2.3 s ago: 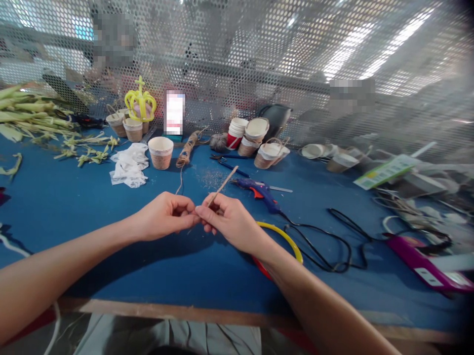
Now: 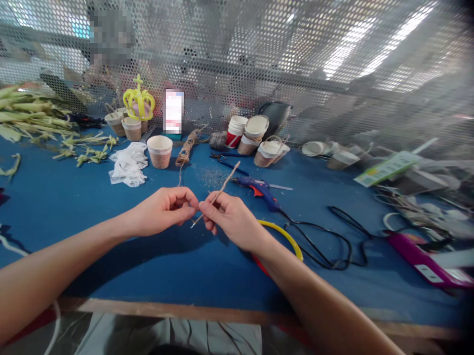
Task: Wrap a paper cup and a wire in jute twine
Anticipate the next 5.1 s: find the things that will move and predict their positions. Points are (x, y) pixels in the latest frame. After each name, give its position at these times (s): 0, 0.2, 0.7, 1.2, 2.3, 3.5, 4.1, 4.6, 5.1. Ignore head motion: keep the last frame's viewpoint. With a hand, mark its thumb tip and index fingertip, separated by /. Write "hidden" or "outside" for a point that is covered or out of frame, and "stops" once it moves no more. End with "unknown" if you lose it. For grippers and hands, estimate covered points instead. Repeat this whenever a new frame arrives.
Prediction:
left hand: (197, 211)/(196, 213) (197, 210)/(196, 213) (200, 216)/(194, 218) (199, 212)/(192, 220) (200, 215)/(190, 224) (201, 215)/(190, 224) (197, 210)/(194, 218) (200, 216)/(194, 222) (202, 213)/(193, 224)

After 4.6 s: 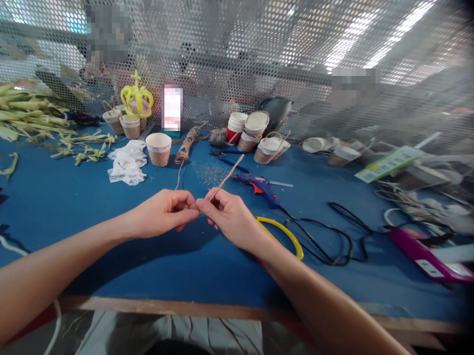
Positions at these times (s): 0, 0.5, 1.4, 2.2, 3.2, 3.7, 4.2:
twine-wrapped wire: (220, 186) (222, 185) (222, 185) (218, 189) (209, 200) (209, 201) (211, 197)
jute twine strand: (179, 180) (178, 181) (178, 179) (179, 181) (182, 184) (188, 186) (196, 187)
left hand: (200, 213)/(194, 220) (202, 210)/(193, 222) (199, 211)/(196, 214) (198, 206)/(193, 218) (197, 227)/(207, 234) (199, 232)/(202, 238) (204, 225)/(205, 230)
right hand: (196, 200)/(205, 210) (197, 203)/(202, 210) (198, 199)/(206, 209) (197, 201)/(203, 209) (194, 210)/(205, 221) (194, 213)/(209, 222) (203, 199)/(212, 217)

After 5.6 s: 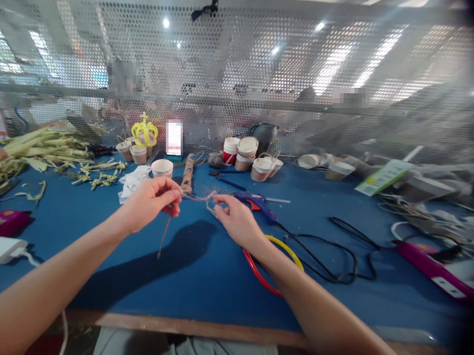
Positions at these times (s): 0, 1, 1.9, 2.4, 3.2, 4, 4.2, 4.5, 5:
twine-wrapped wire: (168, 222) (189, 215) (191, 215) (191, 216) (191, 216) (185, 208) (178, 198) (178, 199) (169, 243)
jute twine strand: (200, 198) (191, 214) (191, 217) (191, 217) (191, 217) (191, 215) (194, 211) stops
red and yellow scissors: (261, 253) (261, 253) (261, 253) (261, 253) (261, 253) (261, 253) (261, 253) (261, 253) (250, 246)
left hand: (180, 193)/(178, 196) (191, 216)/(191, 218) (191, 215)/(194, 215) (188, 213)/(190, 220) (188, 211)/(191, 218) (185, 209)/(186, 213) (178, 200)/(179, 204) (177, 201)/(177, 203) (182, 204)/(181, 207)
right hand: (215, 205)/(211, 201) (193, 218)/(197, 229) (193, 221)/(193, 231) (193, 221)/(195, 232) (193, 223)/(194, 232) (195, 221)/(190, 226) (202, 218)/(196, 220) (248, 236)/(241, 222) (257, 255)/(250, 227)

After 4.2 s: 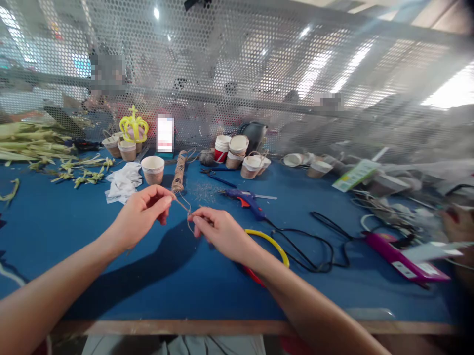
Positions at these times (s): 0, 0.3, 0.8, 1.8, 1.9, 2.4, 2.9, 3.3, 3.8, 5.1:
twine-wrapped wire: (171, 196) (171, 197) (162, 243) (171, 224) (172, 229) (177, 244) (177, 246) (177, 245) (177, 244) (166, 255)
jute twine strand: (188, 209) (186, 209) (190, 206) (187, 190) (190, 189) (196, 197) (196, 196) (194, 195) (192, 198) (190, 199)
red and yellow scissors: (250, 248) (250, 248) (240, 243) (209, 239) (206, 238) (199, 237) (200, 236) (203, 236) (207, 234) (221, 251)
left hand: (171, 199)/(172, 202) (170, 199)/(171, 201) (176, 202)/(174, 205) (165, 185)/(163, 189) (168, 187)/(166, 191) (178, 199)/(173, 206) (179, 199)/(175, 205) (178, 199)/(174, 205) (178, 199)/(175, 205) (195, 223)/(190, 230)
right hand: (195, 216)/(189, 218) (240, 232)/(233, 219) (248, 250)/(242, 222) (203, 244)/(203, 235) (198, 243)/(200, 231) (186, 244)/(194, 223) (187, 241)/(194, 225) (188, 242)/(194, 224) (188, 237)/(194, 229) (201, 223)/(196, 231)

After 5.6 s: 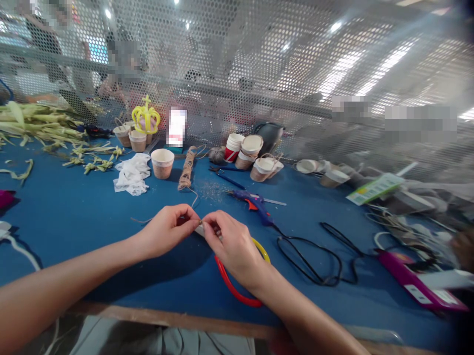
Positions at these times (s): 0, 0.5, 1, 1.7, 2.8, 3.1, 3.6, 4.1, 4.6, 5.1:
twine-wrapped wire: (195, 225) (191, 217) (190, 214) (186, 201) (187, 201) (187, 202) (187, 201) (165, 231) (163, 231) (157, 238)
blue hot glue gun: (254, 201) (254, 201) (256, 196) (242, 219) (238, 223) (238, 223) (241, 222) stops
left hand: (200, 222)/(197, 229) (195, 218)/(192, 223) (191, 214)/(189, 218) (185, 202)/(185, 206) (186, 204)/(185, 209) (186, 204)/(186, 209) (185, 204)/(185, 208) (190, 202)/(187, 207) stops
right hand: (209, 222)/(203, 229) (262, 189)/(261, 191) (259, 207)/(258, 201) (223, 226)/(223, 231) (224, 235)/(220, 240) (224, 234)/(218, 240) (231, 235)/(218, 234) (225, 229)/(226, 245) (225, 232)/(223, 239) (228, 234)/(224, 239)

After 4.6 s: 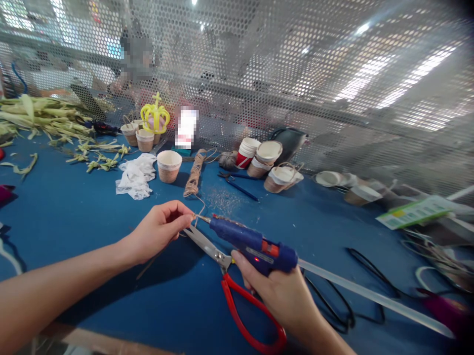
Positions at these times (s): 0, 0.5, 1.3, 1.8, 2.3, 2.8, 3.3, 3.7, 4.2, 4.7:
twine-wrapped wire: (161, 249) (153, 258) (151, 261) (150, 259) (150, 260) (192, 217) stops
blue hot glue gun: (258, 247) (259, 246) (263, 247) (261, 246) (255, 247) (262, 241) (261, 234) (262, 234) stops
right hand: (235, 256)/(231, 263) (238, 258)/(233, 262) (238, 257)/(238, 268) (237, 258)/(235, 265) (235, 258)/(235, 264) (236, 251)/(244, 267) (238, 244)/(242, 262) (240, 243)/(242, 261) (247, 240)/(245, 259) (241, 244)/(242, 261)

